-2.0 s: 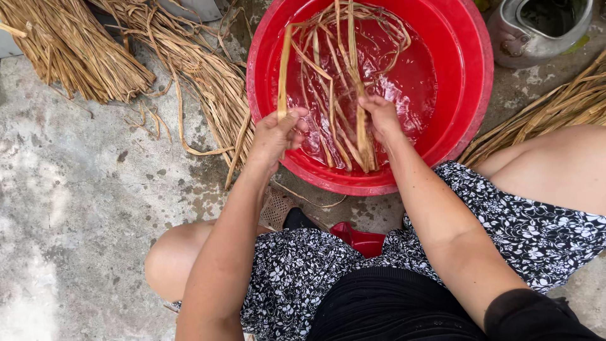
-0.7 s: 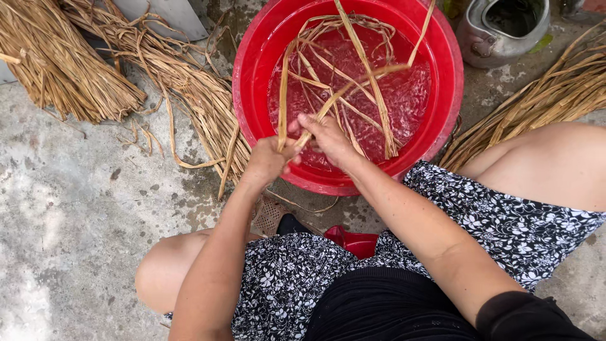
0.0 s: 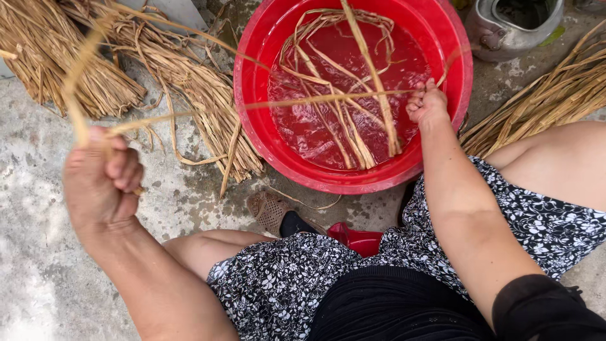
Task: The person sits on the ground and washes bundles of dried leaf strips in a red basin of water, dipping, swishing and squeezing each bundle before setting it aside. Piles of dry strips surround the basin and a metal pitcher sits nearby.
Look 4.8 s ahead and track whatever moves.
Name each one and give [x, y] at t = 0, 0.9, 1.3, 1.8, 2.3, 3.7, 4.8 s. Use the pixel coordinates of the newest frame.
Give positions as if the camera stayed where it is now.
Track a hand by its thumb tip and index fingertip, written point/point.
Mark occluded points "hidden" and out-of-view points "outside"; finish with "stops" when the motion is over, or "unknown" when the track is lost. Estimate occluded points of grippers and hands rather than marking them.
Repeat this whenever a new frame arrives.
bundle of dried leaf strips: [80, 109] [88, 103] [227, 91] [260, 90] [311, 110] [6, 141] [303, 96]
left hand: [108, 129]/[122, 141] [114, 99]/[125, 83] [260, 103]/[268, 100] [280, 118]/[287, 113] [311, 142]/[315, 153] outside/[29, 140] [314, 125]/[318, 137]
right hand: [431, 69]/[415, 80] [333, 156]/[341, 155] [313, 144]/[315, 149] [320, 139]/[321, 146] [322, 108]/[319, 114] [445, 42]/[412, 50] [320, 103]/[315, 117]

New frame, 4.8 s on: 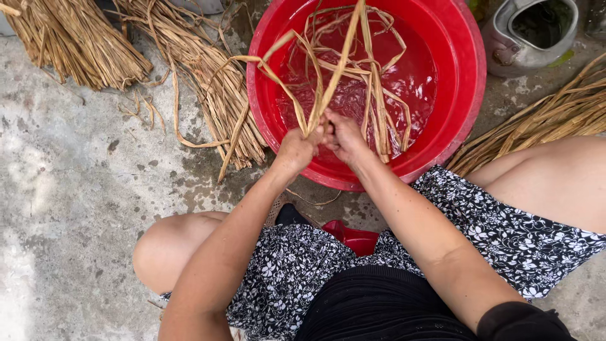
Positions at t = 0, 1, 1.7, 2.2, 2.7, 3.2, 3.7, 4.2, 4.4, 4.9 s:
bundle of dried leaf strips: [312, 99] [303, 103] [62, 68] [228, 69] [311, 93] [266, 105] [80, 99] [204, 74] [249, 84] [317, 92]
left hand: [320, 128]/[322, 140] [305, 135]/[306, 145] [86, 69]/[104, 66] [255, 89]/[261, 90] [321, 124]/[322, 138] [274, 136]/[270, 151] [130, 118]/[135, 118] [225, 93]/[230, 94] [279, 104]/[275, 109] [324, 124]/[322, 137]
right hand: [327, 108]/[321, 120] [337, 90]/[304, 107] [371, 111]/[374, 119] [351, 127]/[354, 133] [324, 107]/[318, 117] [407, 72]/[403, 79] [472, 56]/[457, 56] [366, 125]/[366, 130] [364, 127]/[365, 125] [328, 103]/[322, 109]

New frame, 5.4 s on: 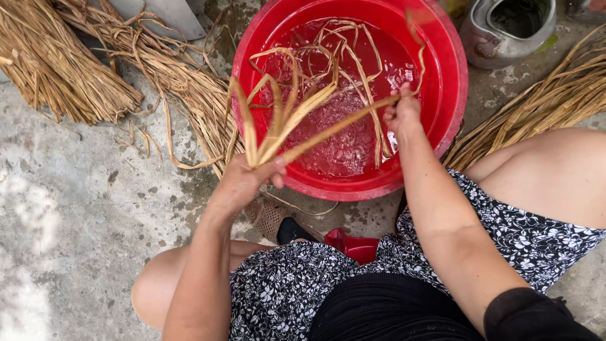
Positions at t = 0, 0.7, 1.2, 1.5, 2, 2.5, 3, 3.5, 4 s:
bundle of dried leaf strips: [270, 128] [223, 117] [155, 97] [240, 93] [295, 99] [228, 113] [253, 112] [68, 114] [238, 92]
left hand: [282, 160]/[283, 168] [231, 155]/[231, 156] [187, 121]/[181, 105] [265, 119]/[261, 126] [303, 134]/[306, 134] [245, 141]/[242, 141] [265, 149]/[262, 151] [91, 129]/[105, 131] [267, 130]/[267, 123]
right hand: [404, 78]/[387, 91] [390, 103]/[381, 102] [381, 104]/[383, 108] [373, 113]/[372, 119] [314, 108]/[307, 121] [417, 70]/[398, 78] [359, 90]/[348, 101] [396, 87]/[387, 99] [357, 114]/[352, 115]

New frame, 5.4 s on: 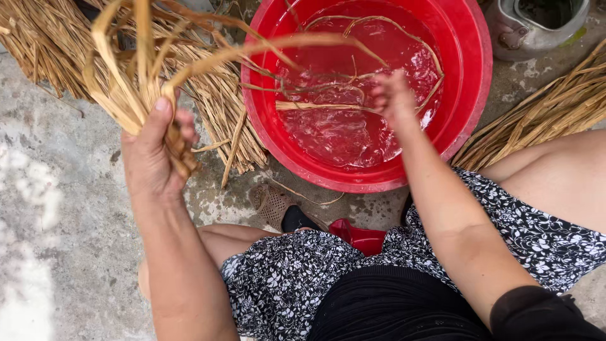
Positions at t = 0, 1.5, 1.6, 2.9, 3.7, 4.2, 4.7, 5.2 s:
bundle of dried leaf strips: [137, 85] [293, 79] [271, 78] [291, 89] [351, 140] [310, 93] [344, 130] [273, 53]
left hand: [168, 98]/[173, 92] [306, 124]/[303, 126] [292, 122]/[289, 127] [298, 129]/[301, 131] [315, 182]/[297, 197] [318, 158]/[307, 163] [302, 178]/[297, 169] [244, 134]/[244, 140]
right hand: [395, 74]/[377, 80] [344, 87]/[337, 100] [366, 81]/[358, 91] [338, 81]/[315, 94] [419, 63]/[400, 67] [295, 131]/[301, 123] [395, 75]/[391, 71] [365, 67]/[346, 82]

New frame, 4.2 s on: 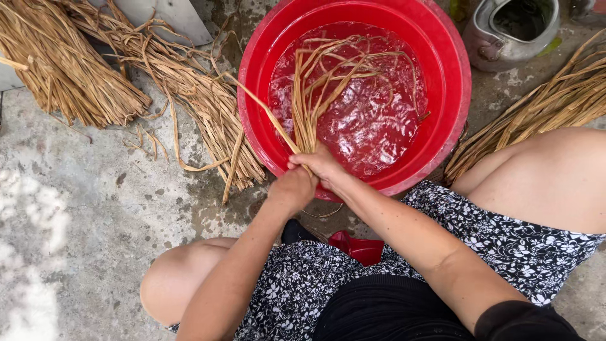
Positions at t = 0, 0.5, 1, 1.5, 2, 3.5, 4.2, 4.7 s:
bundle of dried leaf strips: [305, 114] [340, 147] [266, 79] [344, 148] [255, 80] [303, 75] [286, 82] [293, 87]
left hand: [316, 175]/[305, 181] [297, 196]/[293, 187] [241, 156]/[242, 162] [317, 200]/[312, 198] [221, 156]/[225, 156] [321, 135]/[321, 133] [315, 125]/[325, 134] [306, 127]/[320, 129]
right hand: [292, 151]/[298, 142] [387, 92]/[383, 89] [355, 87]/[339, 101] [357, 104]/[351, 102] [406, 74]/[386, 88] [342, 100]/[333, 105] [322, 133]/[319, 131] [314, 144]/[313, 136]

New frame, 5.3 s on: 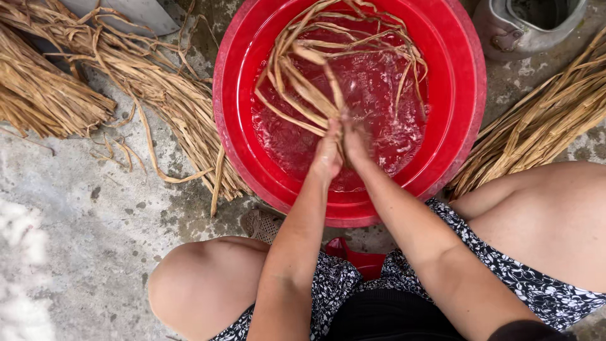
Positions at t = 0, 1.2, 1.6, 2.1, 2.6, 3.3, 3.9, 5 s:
bundle of dried leaf strips: [298, 76] [307, 76] [345, 84] [252, 46] [330, 71] [262, 63] [316, 116] [257, 89]
left hand: [327, 114]/[343, 121] [341, 144]/[339, 152] [351, 156]/[335, 169] [232, 127]/[234, 128] [335, 132]/[323, 136] [271, 95]/[267, 96] [271, 167]/[272, 166] [238, 158]/[233, 167]
right hand: [333, 115]/[325, 122] [326, 126]/[338, 119] [350, 91]/[345, 92] [378, 40]/[356, 59] [324, 46]/[320, 50] [330, 48]/[294, 70] [374, 57]/[371, 60] [351, 78]/[346, 86]

